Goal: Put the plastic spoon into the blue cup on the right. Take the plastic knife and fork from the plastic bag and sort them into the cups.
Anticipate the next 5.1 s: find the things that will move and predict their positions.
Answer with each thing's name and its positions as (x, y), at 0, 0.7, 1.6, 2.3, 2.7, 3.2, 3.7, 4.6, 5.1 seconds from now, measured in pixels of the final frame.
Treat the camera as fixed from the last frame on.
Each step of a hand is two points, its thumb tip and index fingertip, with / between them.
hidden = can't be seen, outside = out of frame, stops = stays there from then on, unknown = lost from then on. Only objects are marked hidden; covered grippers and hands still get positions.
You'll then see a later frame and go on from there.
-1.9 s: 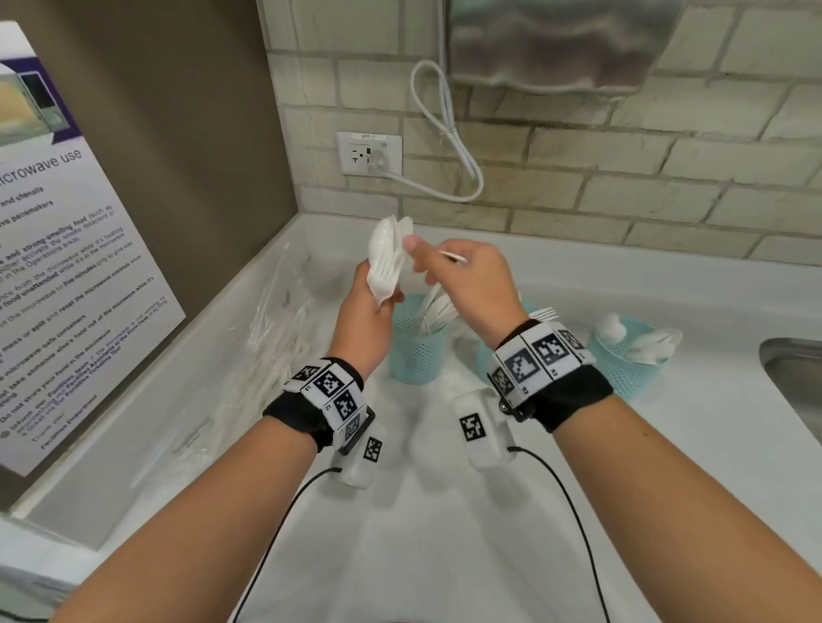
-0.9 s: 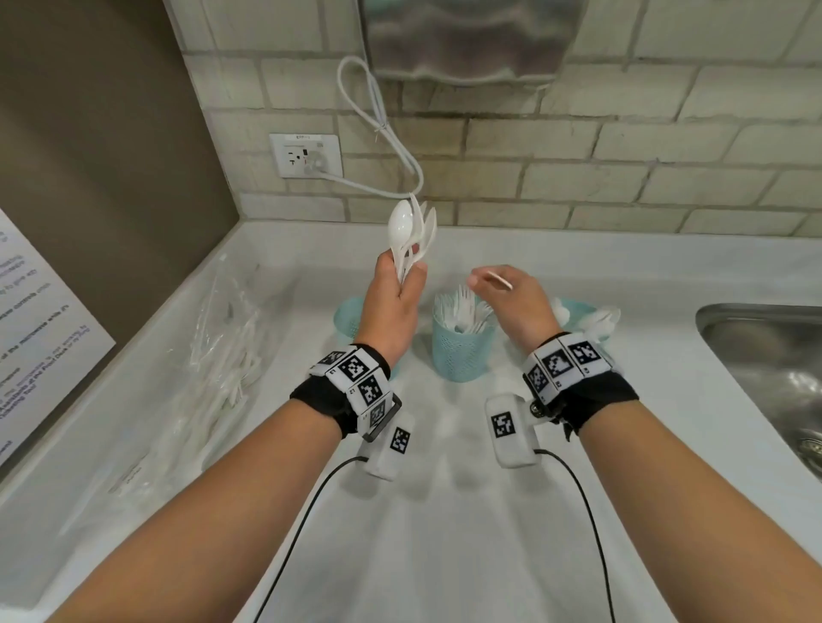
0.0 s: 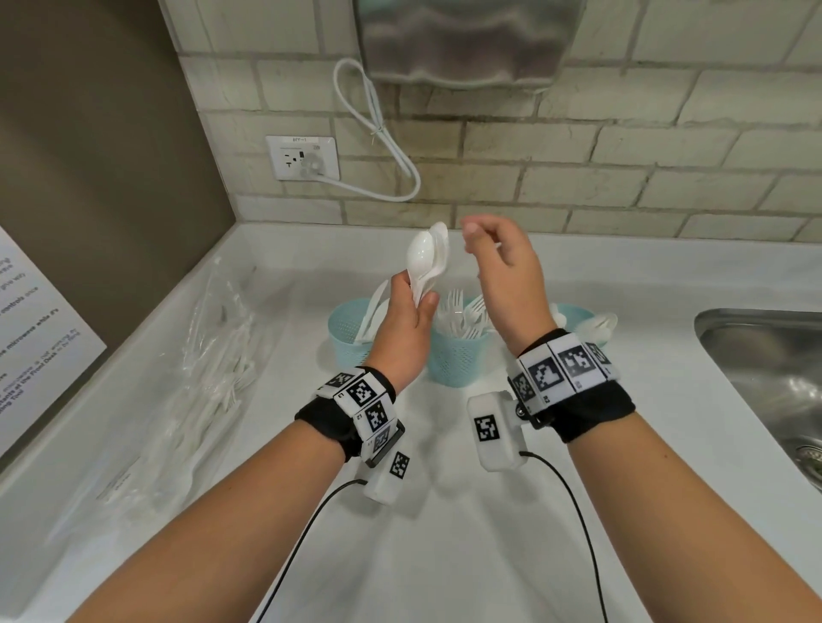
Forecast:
clear plastic bag of cutlery: (195, 392) (195, 392) (195, 392) (195, 392) (195, 392) (195, 392) (214, 350) (355, 457) (406, 430)
bunch of white plastic spoons: (425, 261) (422, 253) (458, 251) (645, 249) (600, 299) (580, 327) stops
white plastic fork: hidden (460, 263) (472, 319) hidden hidden hidden hidden hidden hidden
left hand: (432, 289)/(427, 279) (431, 273)/(439, 259) (445, 258)/(466, 279) (561, 340)/(559, 328) (564, 345)/(552, 330) (535, 350)/(549, 329) (179, 412)/(188, 387) (323, 396)/(337, 381) (292, 374)/(285, 373)
right hand: (469, 229)/(462, 220) (478, 239)/(454, 225) (449, 240)/(448, 267) (621, 228)/(626, 251) (569, 302)/(584, 311) (576, 318)/(584, 304) (267, 408)/(261, 411) (362, 408)/(348, 415) (481, 385)/(464, 372)

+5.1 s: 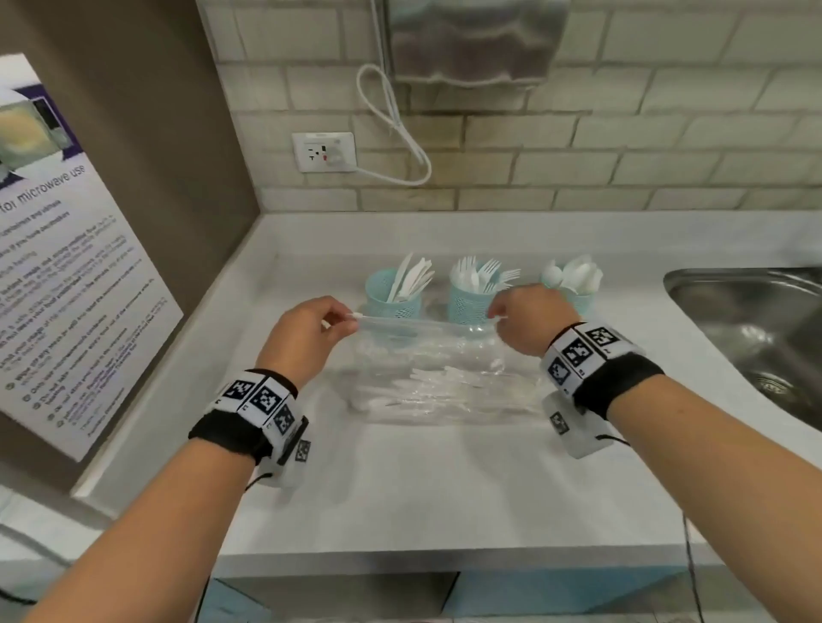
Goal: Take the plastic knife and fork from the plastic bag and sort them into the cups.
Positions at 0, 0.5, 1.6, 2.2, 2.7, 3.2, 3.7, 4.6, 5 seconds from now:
clear plastic bag of cutlery: (437, 375) (433, 385) (435, 394) (440, 399) (438, 385) (432, 393) (454, 399) (457, 394) (450, 392)
left hand: (355, 320)/(350, 320) (339, 312)/(342, 316) (342, 355)/(373, 356) (396, 378)/(386, 360) (340, 356)/(339, 351) (370, 399)/(375, 356) (431, 412)/(448, 378) (447, 405)/(450, 368) (440, 392)/(440, 361)
right hand: (505, 321)/(489, 314) (374, 316)/(383, 320) (539, 375)/(529, 356) (493, 394)/(500, 378) (547, 364)/(562, 375) (498, 381)/(482, 370) (484, 407)/(479, 388) (497, 404)/(503, 366) (490, 392)/(496, 379)

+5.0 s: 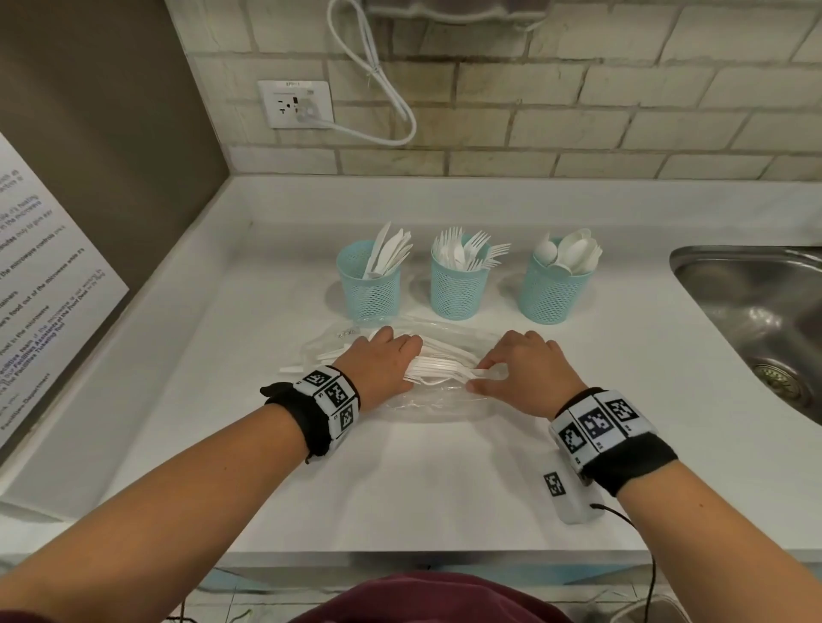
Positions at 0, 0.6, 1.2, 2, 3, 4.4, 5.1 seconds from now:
clear plastic bag of cutlery: (424, 379) (397, 375) stops
bunch of white plastic cutlery, mostly spoons: (434, 366) (430, 356) (393, 297) (350, 297) (380, 239) (320, 228) (341, 228)
few white plastic knives: hidden hidden hidden hidden hidden (431, 101) (383, 231)
left hand: (414, 378)/(417, 344) (414, 376)/(413, 341) (393, 327)/(391, 283) (380, 325)/(370, 323) (405, 271)/(391, 264) (351, 252)/(335, 236) (374, 252)/(355, 234)
right hand: (467, 381)/(476, 366) (466, 345)/(475, 315) (407, 277)/(423, 226) (354, 236)/(357, 224) (398, 191)/(392, 184) (441, 76)/(438, 80) (346, 190)/(346, 185)

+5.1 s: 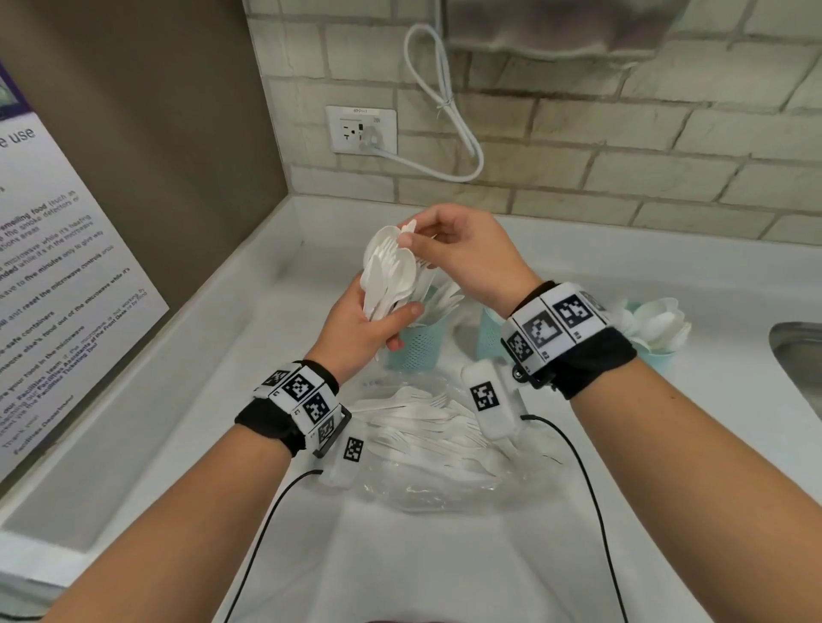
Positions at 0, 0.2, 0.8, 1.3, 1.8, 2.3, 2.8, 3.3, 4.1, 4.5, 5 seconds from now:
bunch of white plastic cutlery, mostly spoons: (388, 274) (393, 275) (369, 259) (384, 264) (357, 253) (398, 259) (412, 256) (422, 253) (467, 248) (473, 255) (469, 257)
white plastic knife: hidden (431, 226) (427, 294) hidden hidden hidden hidden hidden hidden hidden hidden
white plastic knife: hidden hidden hidden (402, 271) (422, 284) hidden hidden hidden hidden hidden hidden
few white plastic forks: hidden hidden hidden hidden hidden hidden (482, 246) (515, 252) (593, 241) (610, 222) (545, 279)
left hand: (420, 304)/(402, 280) (422, 308)/(405, 276) (393, 282)/(374, 259) (409, 286)/(390, 257) (381, 273)/(375, 274) (417, 269)/(431, 277) (429, 263)/(434, 288) (445, 269)/(437, 272) (492, 263)/(471, 273) (479, 287)/(471, 283) (481, 290)/(476, 285)
right hand: (398, 237)/(398, 233) (434, 201)/(439, 204) (428, 234)/(428, 231) (403, 234)/(415, 245) (436, 232)/(443, 242) (428, 249)/(436, 253) (453, 208)/(458, 261) (507, 217)/(506, 216) (565, 231)/(569, 223) (583, 223)/(565, 237) (528, 286)/(528, 289)

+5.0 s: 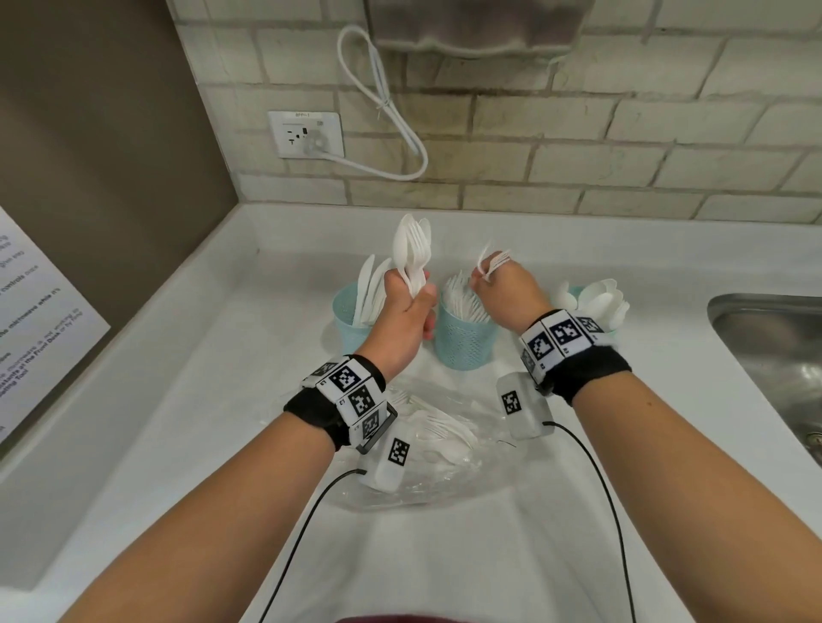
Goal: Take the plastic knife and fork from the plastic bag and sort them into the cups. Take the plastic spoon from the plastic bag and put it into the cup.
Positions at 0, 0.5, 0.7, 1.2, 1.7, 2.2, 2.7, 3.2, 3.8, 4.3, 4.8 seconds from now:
clear plastic bag of cutlery: (430, 446) (430, 446) (430, 446) (430, 446) (430, 446) (430, 446) (430, 446) (430, 446) (398, 451) (393, 443) (370, 457)
bunch of white plastic cutlery, mostly spoons: (411, 253) (442, 248) (434, 245) (432, 241) (537, 248) (662, 275) (599, 296) (587, 309) stops
few white plastic forks: (488, 270) (474, 289) (468, 297) (468, 297) hidden hidden hidden hidden hidden hidden hidden
white plastic fork: hidden hidden (464, 245) (470, 290) hidden hidden hidden hidden hidden hidden hidden
bunch of white plastic forks and spoons: hidden hidden hidden hidden hidden hidden hidden hidden hidden (393, 419) (389, 385)
left hand: (428, 284)/(423, 280) (446, 267)/(446, 282) (440, 261)/(450, 276) (426, 266)/(450, 267) (530, 288)/(526, 230) (574, 336)/(555, 312) (583, 332)/(554, 315) (554, 334)/(558, 314) (362, 462)/(376, 390) (370, 453)/(356, 395) (375, 423)/(370, 388)
right hand: (476, 278)/(477, 281) (434, 241)/(446, 246) (467, 221)/(453, 220) (497, 278)/(474, 259) (497, 237)/(508, 248) (660, 233)/(664, 252) (571, 294)/(594, 290) (587, 297)/(577, 283) (433, 447)/(440, 408) (438, 436)/(425, 391) (418, 379)/(401, 363)

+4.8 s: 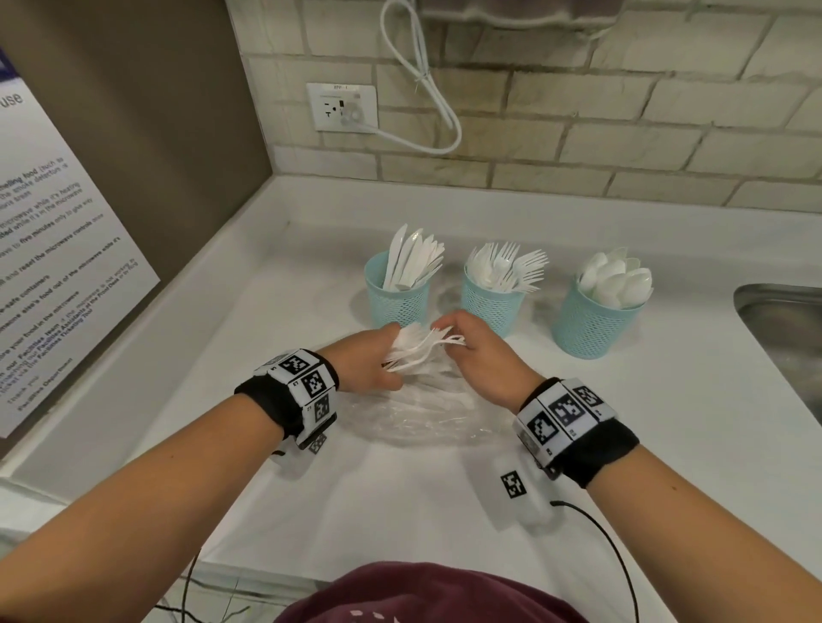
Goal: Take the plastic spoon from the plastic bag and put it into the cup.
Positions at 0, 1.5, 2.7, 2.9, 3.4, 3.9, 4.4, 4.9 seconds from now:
bunch of white plastic forks and spoons: (417, 347) (356, 287) (371, 238) (368, 235) (391, 239) (414, 240) (438, 238) (438, 229)
handful of white plastic forks: hidden hidden (411, 222) (413, 223) (460, 222) (478, 227) (498, 243) (535, 207)
left hand: (402, 383)/(398, 351) (393, 309)/(399, 293) (412, 265)/(388, 243) (413, 267)/(390, 255) (426, 249)/(421, 252) (442, 250)/(435, 270) (466, 240)/(467, 268) (467, 224)/(477, 242)
right hand: (447, 341)/(430, 326) (386, 270)/(383, 262) (388, 218)/(396, 193) (405, 215)/(420, 189) (472, 183)/(443, 203) (444, 224)/(460, 248) (465, 255)/(487, 266) (521, 210)/(536, 224)

